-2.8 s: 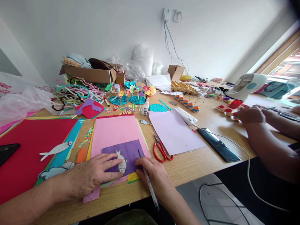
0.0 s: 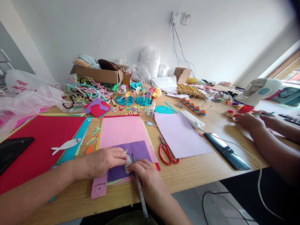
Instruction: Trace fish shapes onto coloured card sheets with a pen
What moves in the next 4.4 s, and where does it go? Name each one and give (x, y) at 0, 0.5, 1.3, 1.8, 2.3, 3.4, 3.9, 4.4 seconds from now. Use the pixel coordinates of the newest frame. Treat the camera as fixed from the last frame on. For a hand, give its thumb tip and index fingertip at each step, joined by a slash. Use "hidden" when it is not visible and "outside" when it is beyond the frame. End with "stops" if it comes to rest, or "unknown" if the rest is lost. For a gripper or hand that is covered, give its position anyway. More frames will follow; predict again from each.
clear pen with black ends: (140, 187) (154, 178) (141, 166) (139, 166) (139, 167) (142, 168) (145, 175) (148, 178)
left hand: (120, 163)/(129, 170) (124, 154)/(129, 162) (124, 154)/(126, 163) (124, 154)/(124, 163) (123, 155)/(125, 164) (123, 158)/(126, 170) (121, 159)/(128, 170) (122, 164)/(128, 174)
right hand: (132, 174)/(126, 173) (137, 167)/(132, 169) (129, 164)/(127, 164) (128, 164)/(125, 164) (129, 165)/(125, 165) (132, 167)/(129, 168) (134, 174)/(132, 175) (136, 177)/(132, 178)

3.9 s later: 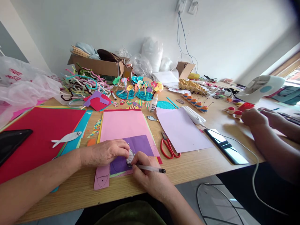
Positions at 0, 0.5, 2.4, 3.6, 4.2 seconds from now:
clear pen with black ends: (148, 168) (150, 172) (152, 154) stops
left hand: (124, 152)/(130, 164) (124, 158)/(130, 168) (120, 156)/(130, 164) (121, 156)/(135, 159) (119, 157)/(135, 159)
right hand: (137, 167)/(134, 168) (138, 170)/(135, 171) (142, 156)/(141, 157) (142, 154)/(142, 156) (141, 153)/(141, 156)

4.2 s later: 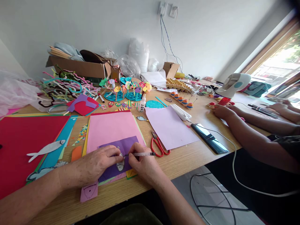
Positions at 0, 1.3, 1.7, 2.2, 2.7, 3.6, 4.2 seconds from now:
clear pen with black ends: (140, 154) (139, 155) (141, 154) (139, 156) (140, 155) (138, 153) (134, 149)
right hand: (131, 155)/(131, 158) (131, 156)/(130, 158) (131, 155)/(131, 157) (130, 157)/(130, 159) (131, 155)/(130, 158) (129, 154)/(128, 156) (124, 151)/(123, 152)

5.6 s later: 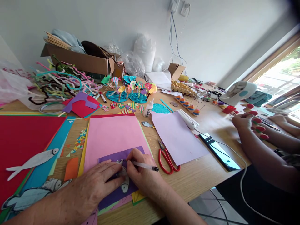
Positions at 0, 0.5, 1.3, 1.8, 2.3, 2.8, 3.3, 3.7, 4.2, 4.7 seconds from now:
clear pen with black ends: (142, 165) (141, 163) (140, 163) (137, 162) stops
right hand: (130, 164)/(128, 166) (130, 162)/(128, 164) (128, 164)/(125, 166) (126, 163)/(123, 164) (124, 164)/(121, 166) (126, 167)/(123, 168) (125, 163)/(123, 165) (124, 164)/(122, 165) (126, 165)/(124, 167) (126, 166)/(124, 168)

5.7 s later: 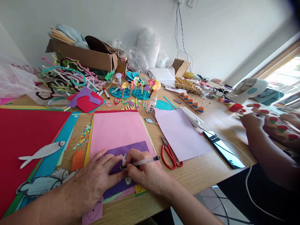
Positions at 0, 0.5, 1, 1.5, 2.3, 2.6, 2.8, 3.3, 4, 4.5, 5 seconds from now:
clear pen with black ends: (142, 162) (142, 165) (143, 168) (142, 168) (142, 167) (142, 167) (142, 166) (142, 167) (145, 171) (147, 176) (153, 176)
left hand: (109, 177)/(130, 172) (106, 175)/(128, 173) (108, 178)/(126, 175) (113, 179)/(129, 173) (113, 180)/(129, 173) (112, 179)/(129, 173) (109, 176)/(127, 173) (105, 174)/(122, 169) (107, 173)/(123, 171) (106, 174)/(121, 172) (105, 172)/(120, 171)
right hand: (131, 168)/(127, 169) (131, 169)/(128, 171) (131, 169)/(128, 172) (129, 170)/(126, 172) (129, 169)/(126, 171) (130, 171)/(127, 172) (130, 170)/(127, 173) (131, 170)/(128, 173) (133, 174)/(131, 177) (135, 181)/(132, 184) (141, 185)/(138, 188)

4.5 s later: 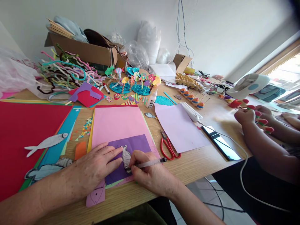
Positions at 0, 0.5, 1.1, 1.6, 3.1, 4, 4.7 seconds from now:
clear pen with black ends: (147, 164) (152, 164) (172, 170) (171, 171) (171, 171) (170, 170) (159, 171)
small striped white paper fish template: (127, 160) (127, 160) (126, 159) (125, 160) (62, 145) (45, 169) hidden
left hand: (108, 164)/(122, 162) (107, 162)/(121, 162) (112, 152)/(126, 148) (116, 155)/(121, 155) (56, 138)/(74, 141) (48, 148)/(61, 149) (114, 154)/(122, 164)
right hand: (135, 169)/(132, 172) (141, 173)/(137, 174) (155, 164)/(153, 167) (153, 166)/(152, 169) (152, 166)/(152, 169) (152, 166)/(152, 170) (142, 168)/(140, 171)

